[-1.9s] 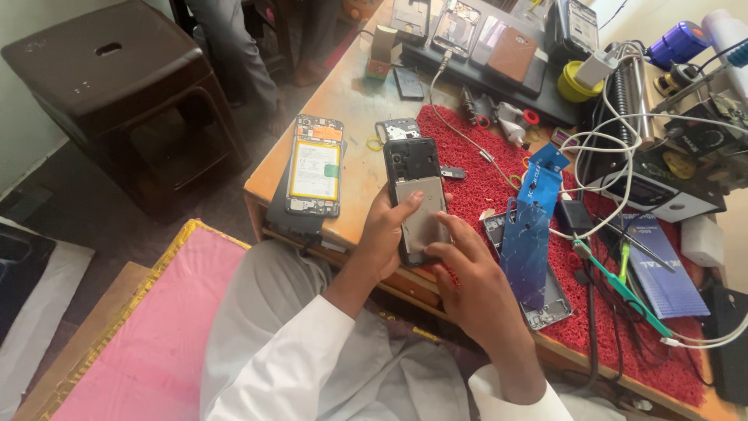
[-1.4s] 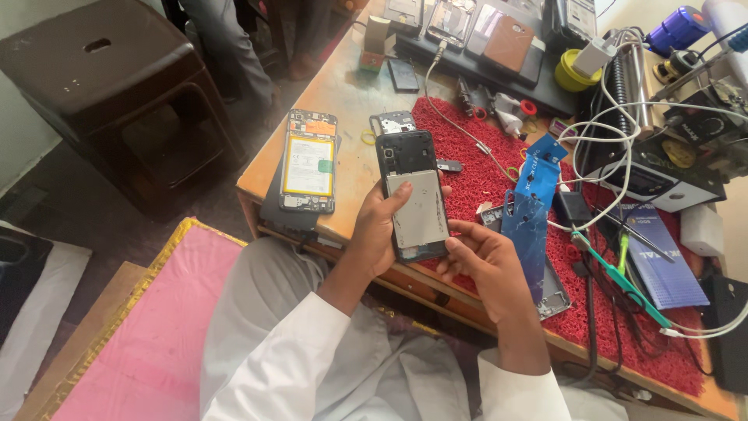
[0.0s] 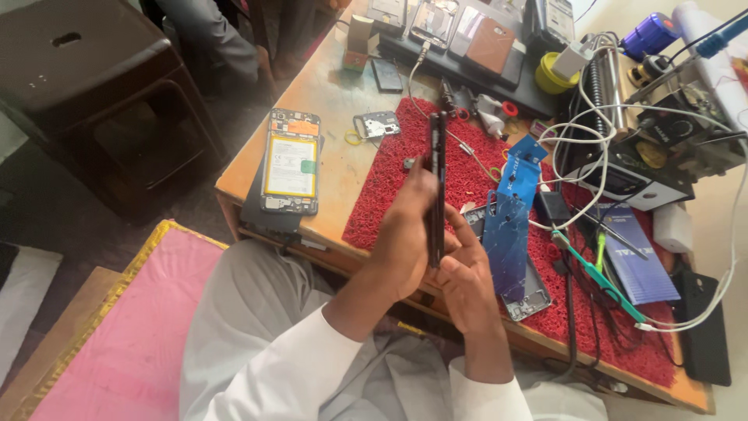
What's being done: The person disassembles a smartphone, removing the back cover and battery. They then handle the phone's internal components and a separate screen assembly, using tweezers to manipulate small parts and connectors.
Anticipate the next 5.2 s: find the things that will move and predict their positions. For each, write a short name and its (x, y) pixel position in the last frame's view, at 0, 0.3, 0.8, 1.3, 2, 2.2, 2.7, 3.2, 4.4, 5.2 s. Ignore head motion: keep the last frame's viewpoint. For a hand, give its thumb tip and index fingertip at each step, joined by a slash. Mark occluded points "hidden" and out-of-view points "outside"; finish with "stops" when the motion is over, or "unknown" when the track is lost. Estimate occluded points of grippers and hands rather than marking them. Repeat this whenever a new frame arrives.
black smartphone with silver inner back plate: (437, 189) (462, 175) (465, 179) (440, 190) (435, 186) (434, 185) (448, 202) (447, 208) (426, 187) (426, 186)
left hand: (423, 173)/(439, 160) (490, 206)/(426, 147) (511, 218)/(432, 145) (432, 185)/(442, 180) (421, 180)/(433, 174) (419, 181)/(431, 176) (433, 197)/(447, 191) (435, 202)/(451, 199) (408, 179)/(423, 177) (410, 178)/(425, 175)
right hand: (446, 259)/(442, 206) (482, 254)/(458, 231) (490, 253)/(459, 234) (422, 253)/(467, 208) (468, 237)/(444, 234) (466, 239)/(444, 233) (504, 159)/(483, 159) (499, 149)/(482, 159) (472, 229)/(449, 233) (439, 242)/(428, 235)

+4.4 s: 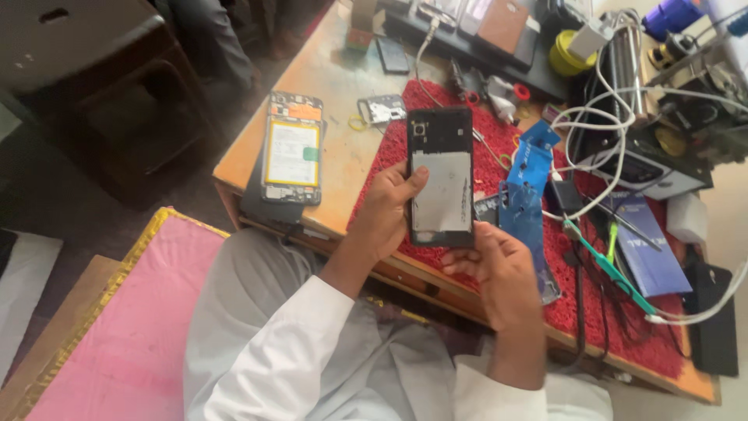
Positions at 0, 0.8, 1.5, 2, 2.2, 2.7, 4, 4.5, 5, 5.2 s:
black smartphone with silver inner back plate: (441, 178) (440, 176) (442, 177) (431, 172) (435, 174) (439, 179) (513, 175) (603, 182) (666, 215) (661, 217)
left hand: (423, 169)/(439, 167) (425, 167)/(440, 165) (424, 167)/(438, 165) (405, 152)/(430, 159) (410, 153)/(434, 164) (419, 160)/(438, 167) (437, 177)/(442, 160) (454, 204)/(446, 201) (448, 211)/(440, 206) (446, 211)/(438, 209)
right hand: (487, 222)/(462, 225) (453, 234)/(441, 227) (421, 240)/(462, 205) (440, 234)/(440, 231) (444, 231)/(445, 226) (461, 232)/(440, 243) (566, 221)/(533, 229) (660, 231)/(617, 238) (723, 282)/(679, 286) (709, 281)/(665, 288)

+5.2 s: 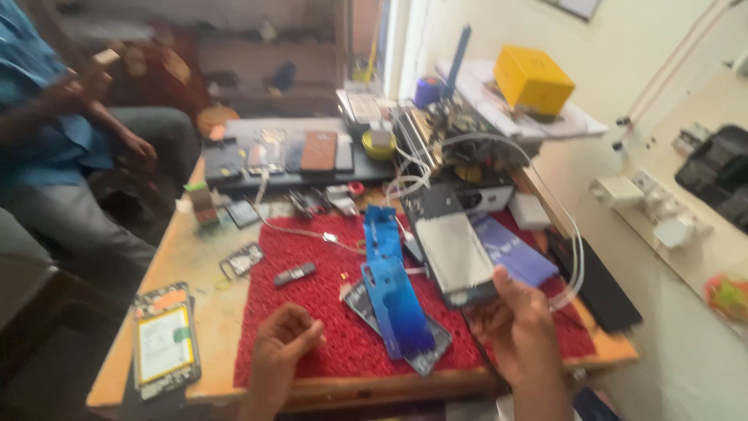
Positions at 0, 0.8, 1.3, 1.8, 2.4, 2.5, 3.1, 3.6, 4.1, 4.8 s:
black smartphone with silver inner back plate: (450, 243) (333, 275) (277, 220) (220, 148) (233, 158) (232, 158) (230, 150) stops
left hand: (317, 326)/(309, 328) (319, 275)/(304, 258) (301, 226)/(262, 207) (237, 154)/(209, 147) (251, 163)/(200, 145) (248, 163)/(203, 145) (251, 127)/(221, 114) outside outside outside/(341, 403)
right hand: (502, 273)/(484, 295) (355, 310)/(341, 323) (320, 340)/(328, 306) (303, 368)/(309, 340) (310, 354)/(316, 333) (311, 351)/(317, 331) (317, 337)/(320, 320) (339, 361)/(337, 354) outside outside

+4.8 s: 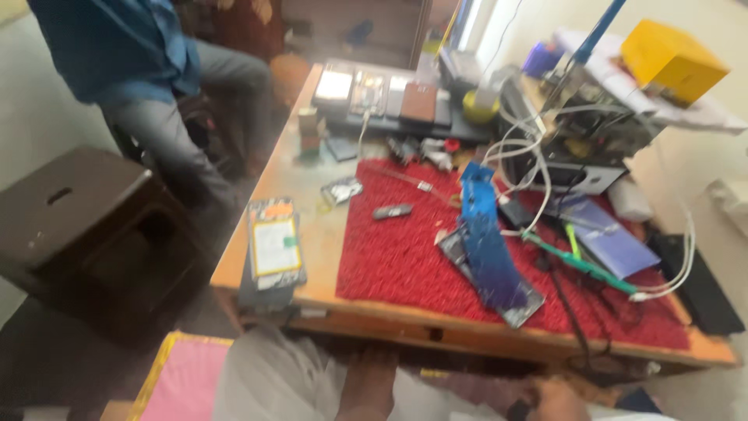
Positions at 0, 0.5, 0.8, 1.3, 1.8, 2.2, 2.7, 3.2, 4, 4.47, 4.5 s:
blue phone back cover with black inside: (493, 263) (493, 263) (493, 263) (493, 263) (475, 251) (553, 241) (535, 253) (541, 253) (536, 247) (519, 258) (518, 260)
left hand: (388, 366)/(394, 343) (414, 343)/(415, 326) (445, 302)/(442, 288) (447, 278)/(436, 243) (436, 273)/(430, 242) (438, 269)/(433, 242) (447, 233)/(438, 208) (444, 222)/(435, 209) (275, 176)/(272, 157) (284, 195)/(270, 162) (285, 196)/(269, 161)

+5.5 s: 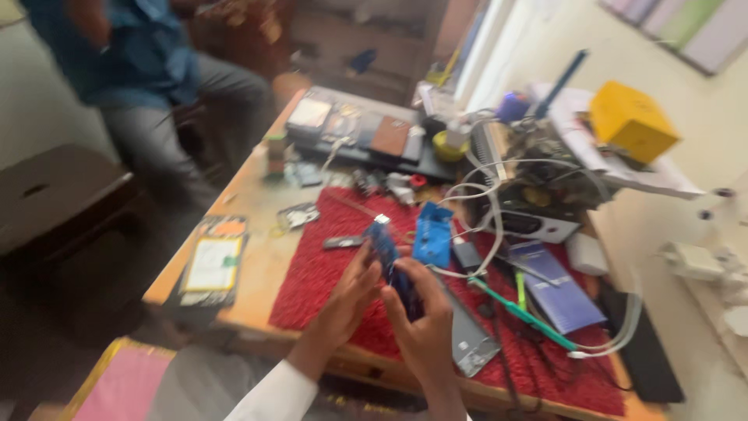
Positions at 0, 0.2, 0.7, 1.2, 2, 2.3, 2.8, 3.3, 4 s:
blue phone back cover with black inside: (394, 267) (379, 271) (372, 269) (372, 272) (381, 286) (376, 299) (374, 301) (385, 291) (385, 293)
left hand: (373, 267)/(382, 237) (357, 255)/(376, 236) (338, 241)/(381, 248) (339, 240)/(385, 244) (346, 245)/(358, 244) (369, 263)/(371, 241) (368, 266)/(375, 244) (382, 280)/(383, 247) (382, 280)/(386, 252)
right hand: (393, 290)/(404, 264) (369, 306)/(391, 269) (386, 314)/(389, 300) (398, 323)/(410, 285) (392, 320)/(390, 301) (382, 325)/(381, 304) (381, 326)/(381, 307) (389, 320)/(390, 300) (389, 320)/(390, 301)

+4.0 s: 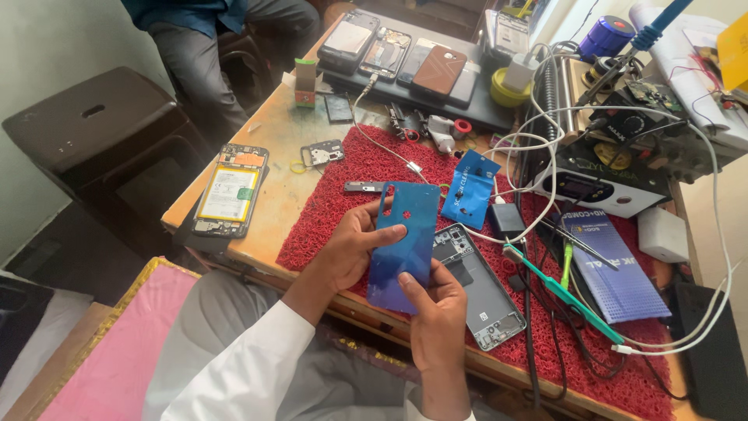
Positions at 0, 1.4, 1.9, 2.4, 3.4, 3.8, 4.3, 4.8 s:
blue phone back cover with black inside: (403, 247) (372, 225) (350, 223) (352, 224) (365, 226) (368, 227) (370, 229) (375, 231)
grey phone housing frame: (477, 288) (477, 288) (477, 288) (477, 288) (464, 270) (460, 265) (457, 262) (454, 267)
left hand: (401, 232)/(412, 201) (375, 205)/(354, 179) (327, 186)/(370, 184) (326, 187)/(374, 186) (342, 193)/(385, 194) (345, 192)/(389, 193) (351, 195)/(393, 196) (356, 196)/(398, 199)
right hand: (404, 277)/(409, 256) (381, 259)/(390, 244) (489, 261)/(489, 265) (490, 305)/(505, 297) (453, 299)/(487, 275) (458, 290)/(475, 279) (443, 300)/(478, 277) (450, 298)/(484, 273)

